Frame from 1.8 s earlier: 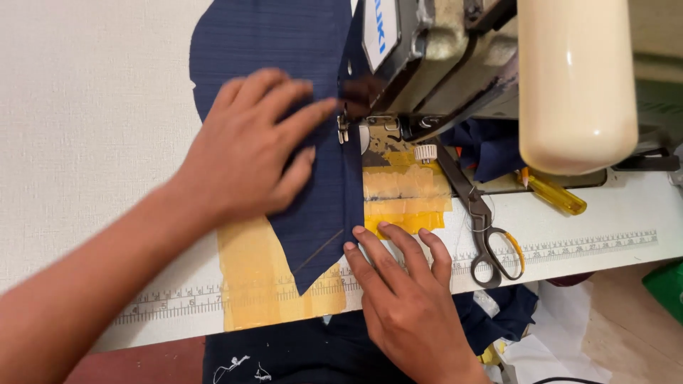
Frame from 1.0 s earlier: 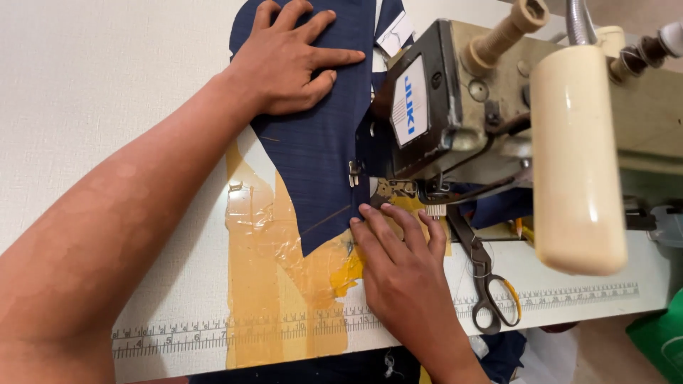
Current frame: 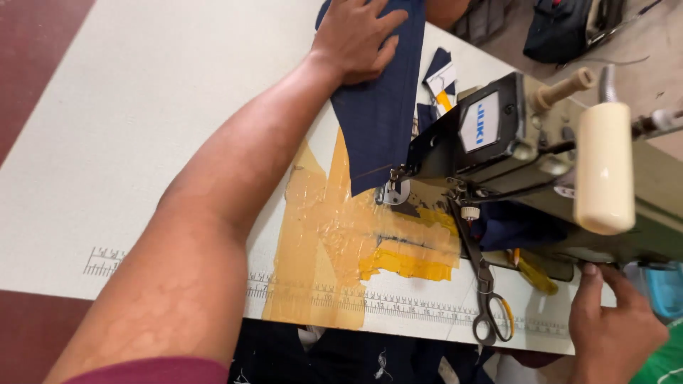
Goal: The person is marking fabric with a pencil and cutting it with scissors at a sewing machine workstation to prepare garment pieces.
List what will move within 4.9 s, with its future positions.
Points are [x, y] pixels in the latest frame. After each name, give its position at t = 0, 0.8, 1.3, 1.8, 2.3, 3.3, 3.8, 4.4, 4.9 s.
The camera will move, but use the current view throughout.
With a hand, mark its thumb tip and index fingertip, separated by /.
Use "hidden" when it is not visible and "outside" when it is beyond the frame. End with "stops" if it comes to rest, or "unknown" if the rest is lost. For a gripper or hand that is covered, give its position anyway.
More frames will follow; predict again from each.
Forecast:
navy fabric sleeve piece: [379, 80] [366, 105] stops
navy fabric sleeve piece: [518, 226] outside [331, 291] [293, 248] [272, 251] [268, 237] [282, 260] [271, 234] [272, 236]
left hand: [396, 42]/[403, 24] outside/[428, 337] [270, 169]/[208, 200] [252, 227]/[243, 176] [279, 213]/[295, 190] [271, 263]/[265, 211] [292, 152]/[319, 147] [298, 117]/[297, 127] [302, 131]/[306, 126]
right hand: [600, 270]/[608, 267] outside [403, 274]/[417, 250] [340, 313]/[336, 294] [350, 297]/[359, 291] [352, 301]/[369, 307] [381, 329]/[398, 293] [371, 327]/[368, 294] [369, 297]/[377, 287]

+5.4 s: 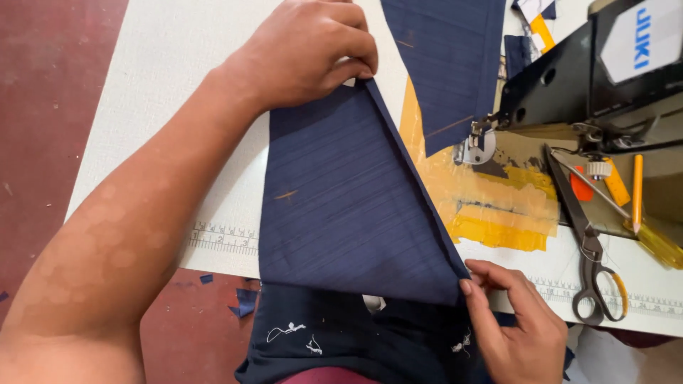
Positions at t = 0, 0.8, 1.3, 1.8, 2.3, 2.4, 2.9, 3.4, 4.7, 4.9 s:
navy fabric sleeve piece: [352, 203] [348, 211] [345, 210] [390, 257] [390, 264] [387, 271] [384, 270] [390, 261] [387, 237] [388, 235]
left hand: [363, 67]/[369, 72] [332, 67]/[346, 85] [344, 66]/[346, 86] [413, 243]/[441, 210] [453, 218]/[466, 194] [462, 210]/[459, 193] [481, 201]/[477, 202] [448, 234]/[468, 216] [481, 164]/[490, 149] [479, 168]/[495, 155]
right hand: [469, 281]/[474, 264] [454, 283]/[441, 267] [456, 285]/[439, 266] [469, 311]/[468, 286] [453, 278]/[453, 250] [452, 278]/[452, 251] [456, 278]/[454, 247] [457, 278]/[455, 245] [480, 210]/[480, 173] [482, 214]/[491, 176]

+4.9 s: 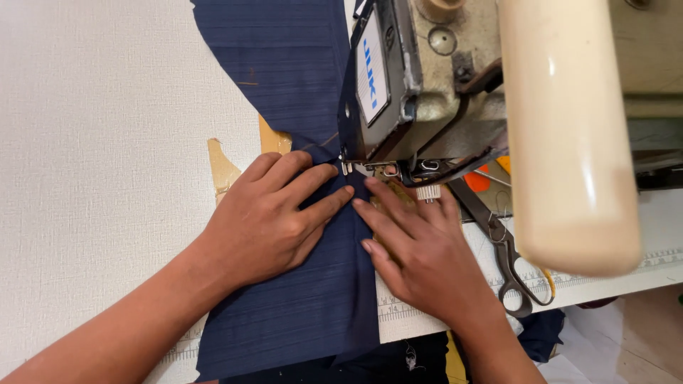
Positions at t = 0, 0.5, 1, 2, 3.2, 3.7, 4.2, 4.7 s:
navy fabric sleeve piece: [304, 277] [301, 274] [300, 266] [305, 281] [305, 258] [293, 264] [290, 231] [291, 231]
left hand: [334, 206]/[348, 186] [329, 197]/[343, 184] outside/[332, 354] [351, 379]/[364, 343] [332, 347]/[343, 313] [315, 179]/[337, 141] [315, 121]/[341, 88] [336, 336]/[351, 301]
right hand: [369, 241]/[361, 203] [632, 195]/[629, 183] [466, 361]/[464, 342] [393, 373]/[382, 350] [366, 345]/[364, 314] [357, 333]/[358, 294] [357, 281]/[355, 247] [375, 337]/[388, 309]

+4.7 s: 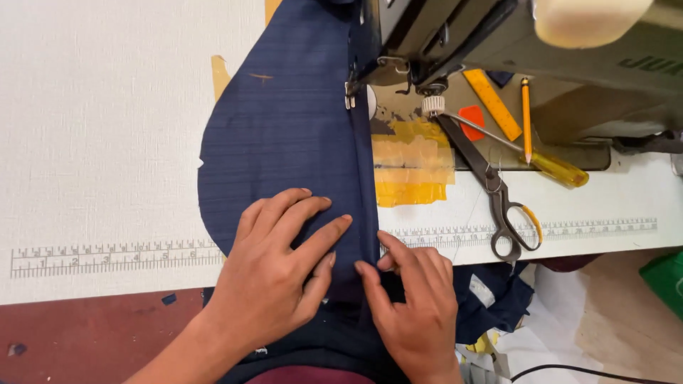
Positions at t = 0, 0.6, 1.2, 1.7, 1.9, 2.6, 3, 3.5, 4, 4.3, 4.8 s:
navy fabric sleeve piece: [288, 165] [285, 163] [291, 179] [294, 138] [295, 139] [279, 137] [281, 138] [282, 140] [294, 144] [293, 131] [292, 88]
left hand: [328, 252]/[346, 220] [330, 273]/[349, 261] [319, 88]/[343, 59] [314, 32]/outside [318, 113]/[315, 103] [330, 261]/[339, 249] [328, 257]/[341, 240] [330, 265]/[340, 255] [326, 90]/[339, 56] [317, 56]/[349, 30] [344, 57]/[355, 14]
right hand: [364, 262]/[379, 235] [364, 271]/[356, 247] [352, 280]/[350, 247] [347, 237]/[360, 197] [361, 241]/[376, 213] [356, 256]/[353, 241] [348, 262]/[348, 254] [373, 270]/[351, 248] [383, 285]/[351, 257] [375, 262]/[349, 237] [380, 227]/[348, 196]

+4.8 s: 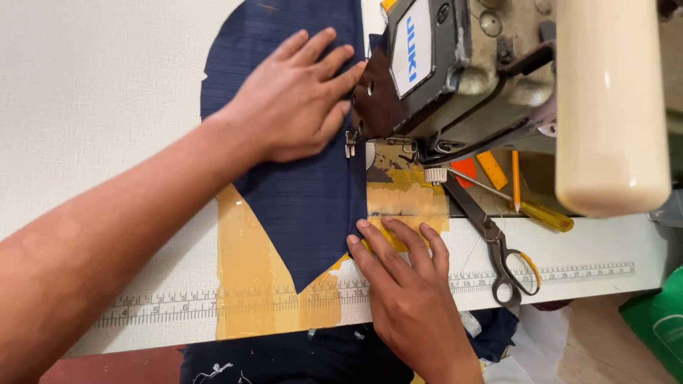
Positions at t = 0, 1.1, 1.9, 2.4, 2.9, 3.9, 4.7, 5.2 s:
navy fabric sleeve piece: [293, 123] [298, 47] [291, 35] [239, 17] [61, 135] [83, 207] stops
black scissors with yellow-wrapped handle: [492, 233] [492, 233] [492, 233] [492, 233] [492, 233] [410, 327] [337, 286] [339, 289]
left hand: [348, 101]/[360, 60] [357, 51]/outside [354, 45]/outside [309, 19]/outside [140, 113]/[36, 33] [289, 258]/[253, 173] [292, 258]/[246, 171] [292, 262]/[247, 174]
right hand: [381, 271]/[350, 240] [381, 222]/[363, 191] [586, 222]/[609, 199] unknown

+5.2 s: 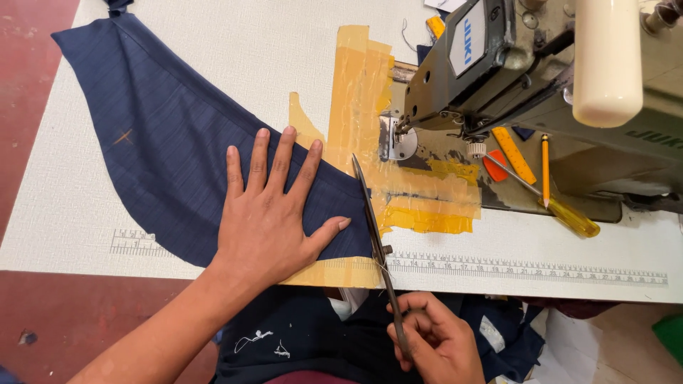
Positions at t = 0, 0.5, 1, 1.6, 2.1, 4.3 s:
navy fabric sleeve piece: [118, 4] [138, 19] [186, 102] [201, 110] [201, 110] [212, 97]
navy fabric sleeve piece: [203, 155] [250, 206] [284, 258] [296, 260] [296, 260] [385, 343]
black scissors with yellow-wrapped handle: [381, 253] [413, 290] [437, 319] [401, 300] [393, 297] [479, 248]
left hand: [347, 220]/[319, 140] [322, 243]/[320, 194] [316, 262]/[299, 180] [324, 272]/[304, 185] [326, 278]/[305, 182] [277, 160]/[279, 128]

